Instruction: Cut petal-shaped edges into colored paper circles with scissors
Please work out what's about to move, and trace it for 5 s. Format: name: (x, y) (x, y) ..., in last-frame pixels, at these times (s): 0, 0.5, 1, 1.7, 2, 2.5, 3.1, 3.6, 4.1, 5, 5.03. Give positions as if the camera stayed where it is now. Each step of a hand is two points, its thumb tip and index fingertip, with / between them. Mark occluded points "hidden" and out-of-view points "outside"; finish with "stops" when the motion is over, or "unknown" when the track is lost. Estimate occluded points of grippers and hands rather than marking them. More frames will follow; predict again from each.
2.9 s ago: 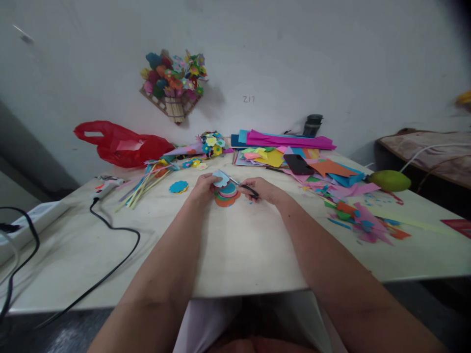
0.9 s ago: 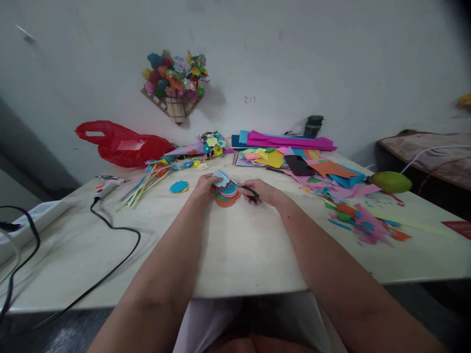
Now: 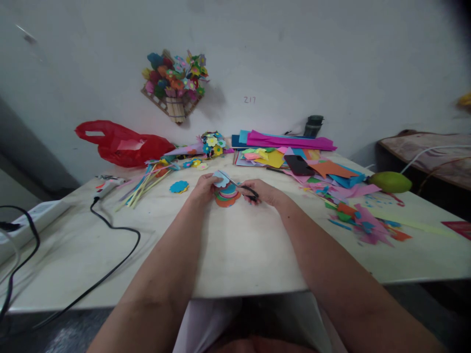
black-handled scissors: (240, 186) (240, 186) (239, 186) (238, 185) (239, 182) (241, 180) (241, 182) (242, 183) (247, 183) (246, 177) (246, 177)
light blue paper flower cutout: (222, 179) (222, 179) (222, 178) (222, 178) (224, 176) (226, 175) (224, 177) (223, 177) (222, 179) (237, 188) (237, 188)
left hand: (224, 180)/(224, 177) (223, 180)/(224, 177) (224, 180)/(225, 177) (224, 179)/(224, 176) (226, 176)/(224, 173) (228, 175)/(226, 173) (227, 178)/(226, 175) (226, 178)/(225, 176) (223, 181)/(223, 179) (238, 191)/(238, 191) (238, 191)/(238, 190)
right hand: (234, 191)/(240, 195) (235, 190)/(239, 195) (234, 189)/(239, 194) (234, 189)/(239, 194) (235, 185)/(236, 190) (237, 183)/(238, 188) (237, 186)/(241, 191) (238, 186)/(242, 192) (245, 188)/(247, 192) (239, 185)/(240, 175) (239, 185)/(241, 175)

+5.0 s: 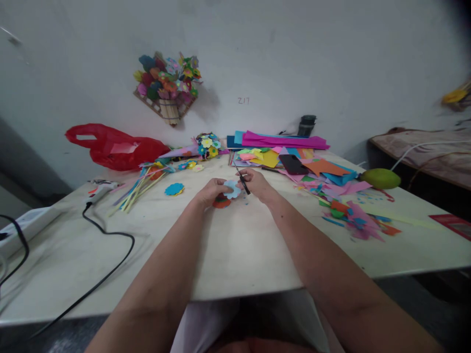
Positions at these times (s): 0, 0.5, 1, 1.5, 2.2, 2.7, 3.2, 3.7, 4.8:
black-handled scissors: (241, 177) (241, 176) (241, 180) (240, 187) stops
light blue paper flower cutout: (232, 189) (232, 182) (215, 170) stops
left hand: (233, 192)/(233, 191) (232, 187)/(226, 188) (216, 174)/(209, 179) (213, 174)/(207, 177) (214, 175)/(210, 176) stops
right hand: (234, 186)/(236, 176) (234, 185)/(238, 176) (236, 183)/(242, 188) (237, 194)/(245, 197) (235, 196)/(239, 196) stops

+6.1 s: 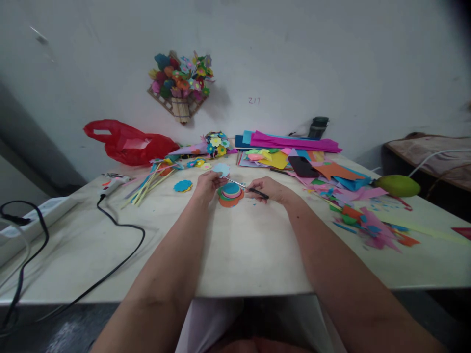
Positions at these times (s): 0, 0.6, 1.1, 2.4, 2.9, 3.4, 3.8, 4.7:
black-handled scissors: (247, 187) (253, 187) (249, 185) (243, 180) stops
light blue paper flower cutout: (221, 171) (219, 170) (220, 168) (227, 168) stops
left hand: (222, 174)/(220, 173) (221, 172)/(217, 173) (223, 172)/(219, 173) (230, 171)/(226, 172) (233, 172)/(228, 172) stops
right hand: (242, 198)/(246, 196) (250, 193)/(256, 197) (244, 190)/(254, 195) (237, 183)/(244, 189) stops

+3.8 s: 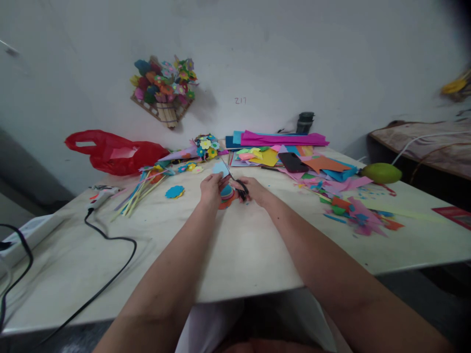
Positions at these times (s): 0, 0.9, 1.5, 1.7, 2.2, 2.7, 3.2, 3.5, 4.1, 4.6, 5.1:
black-handled scissors: (234, 179) (234, 180) (234, 180) (234, 180) (234, 181) (234, 181) (233, 181) (233, 181) (233, 182) (234, 182) (243, 186)
left hand: (224, 173)/(219, 174) (225, 172)/(220, 174) (224, 172)/(220, 174) (224, 173)/(221, 175) (223, 174)/(220, 173) (223, 173)/(219, 174) (223, 174)/(219, 174) (223, 174)/(218, 175) (224, 175)/(216, 178) (222, 173)/(214, 178) (216, 174)/(210, 178)
right hand: (228, 182)/(234, 189) (228, 183)/(234, 189) (228, 182)/(235, 189) (228, 183)/(234, 189) (228, 183)/(235, 190) (229, 184)/(234, 190) (227, 186)/(234, 191) (228, 185)/(234, 191) (228, 185)/(235, 191) (230, 185)/(235, 192) (242, 190)/(247, 195)

